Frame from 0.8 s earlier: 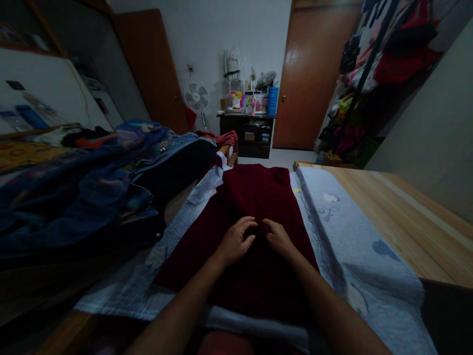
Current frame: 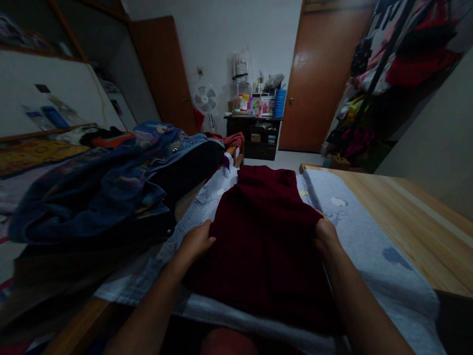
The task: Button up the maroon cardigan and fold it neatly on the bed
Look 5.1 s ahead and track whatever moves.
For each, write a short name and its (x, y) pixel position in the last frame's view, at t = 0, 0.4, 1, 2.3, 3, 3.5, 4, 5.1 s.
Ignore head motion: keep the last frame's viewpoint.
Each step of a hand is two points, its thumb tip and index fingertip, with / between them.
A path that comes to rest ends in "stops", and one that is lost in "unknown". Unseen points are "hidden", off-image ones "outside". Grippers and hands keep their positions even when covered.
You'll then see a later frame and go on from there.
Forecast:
maroon cardigan: (266, 229) (274, 231) (276, 229) (279, 227) (275, 223) (276, 226) stops
left hand: (212, 238)/(214, 229) (241, 253)/(249, 233) (248, 245)/(244, 236) (259, 248)/(262, 233) (266, 225)/(266, 214) (274, 247)/(273, 231) (276, 255)/(274, 235) (254, 199)/(256, 191)
right hand: (305, 212)/(308, 207) (335, 204)/(337, 199) (333, 208)/(335, 201) (360, 218)/(367, 207) (268, 241)/(268, 225) (292, 273)/(281, 258) (294, 263)/(293, 245) (324, 209)/(324, 208)

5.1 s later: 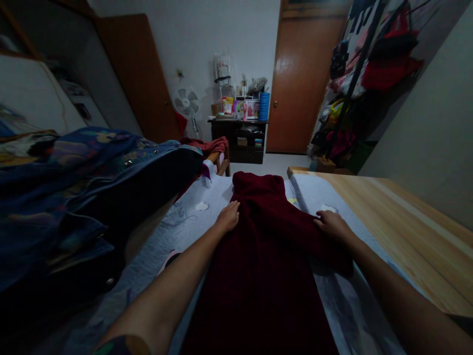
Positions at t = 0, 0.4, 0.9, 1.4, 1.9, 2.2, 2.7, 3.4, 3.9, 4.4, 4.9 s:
maroon cardigan: (260, 247) (260, 241) (260, 242) (257, 239) (256, 236) (255, 235) (255, 234) (255, 232) stops
left hand: (237, 213)/(240, 203) (239, 213)/(241, 199) (239, 214)/(246, 200) (240, 215)/(246, 201) (239, 197)/(241, 191) (235, 184)/(238, 170) (241, 182)/(250, 178) (238, 183)/(246, 176) (243, 182)/(248, 180) (249, 179)/(239, 173) unknown
right hand: (315, 220)/(315, 218) (318, 200)/(317, 203) (311, 206)/(310, 204) (255, 205)/(257, 197) stops

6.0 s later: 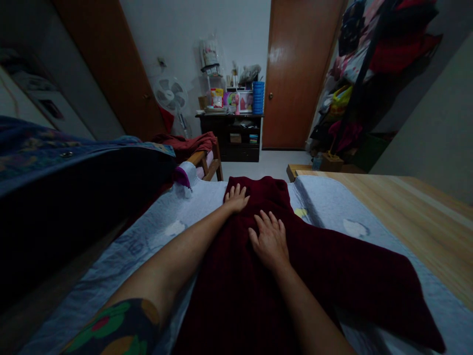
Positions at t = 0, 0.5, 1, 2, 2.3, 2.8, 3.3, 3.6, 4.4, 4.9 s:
left hand: (249, 197)/(245, 188) (229, 195)/(227, 187) unknown

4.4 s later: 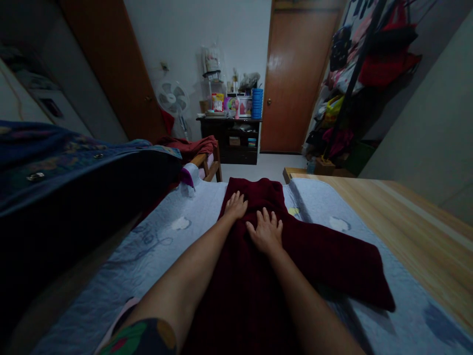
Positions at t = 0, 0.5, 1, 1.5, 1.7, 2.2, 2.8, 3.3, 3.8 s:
maroon cardigan: (251, 258) (251, 258) (256, 263) (256, 263) (255, 266) (254, 281) (254, 290) (254, 283) (253, 280)
left hand: (247, 201)/(244, 196) (246, 202)/(243, 196) (245, 201)/(244, 196) (240, 204)/(242, 199) (240, 218)/(245, 212) (247, 245)/(249, 220) (236, 260)/(241, 249) (231, 280)/(236, 262) (228, 286)/(227, 256)
right hand: (248, 222)/(258, 211) (274, 238)/(283, 224) (327, 239)/(335, 231) (357, 237)/(355, 241) (357, 244)/(356, 248) (284, 330)/(276, 315) outside (277, 291)/(279, 278) (273, 281)/(271, 263)

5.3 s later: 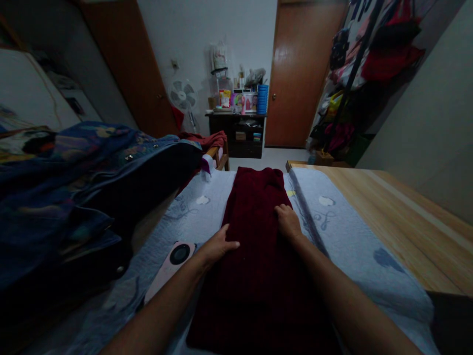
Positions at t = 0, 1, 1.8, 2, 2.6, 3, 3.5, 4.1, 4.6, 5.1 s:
maroon cardigan: (259, 237) (257, 233) (257, 227) (257, 223) (257, 224) (258, 222) (258, 226) (259, 222) stops
left hand: (241, 245)/(240, 226) (245, 205)/(244, 196) (252, 187)/(252, 184) unknown
right hand: (277, 214)/(274, 215) (251, 212)/(251, 198) (253, 210)/(251, 199) (261, 193)/(256, 190) (248, 205)/(250, 192) (248, 205)/(250, 193) unknown

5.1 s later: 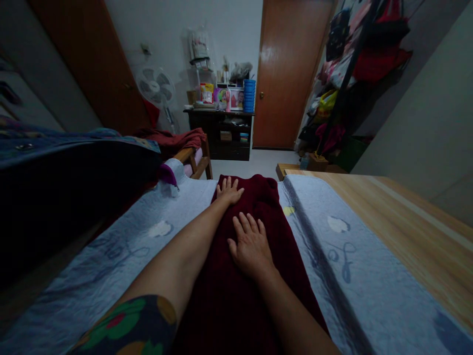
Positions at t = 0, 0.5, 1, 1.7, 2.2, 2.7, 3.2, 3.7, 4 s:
left hand: (243, 188)/(236, 180) (240, 185)/(237, 179) (240, 200)/(239, 187) unknown
right hand: (229, 240)/(233, 217) (228, 243)/(236, 218) (233, 242)/(237, 218) (268, 187)/(267, 185) (262, 180)/(261, 180) (263, 184)/(264, 181) (254, 196)/(259, 187) (253, 199)/(257, 188) (252, 196)/(253, 189)

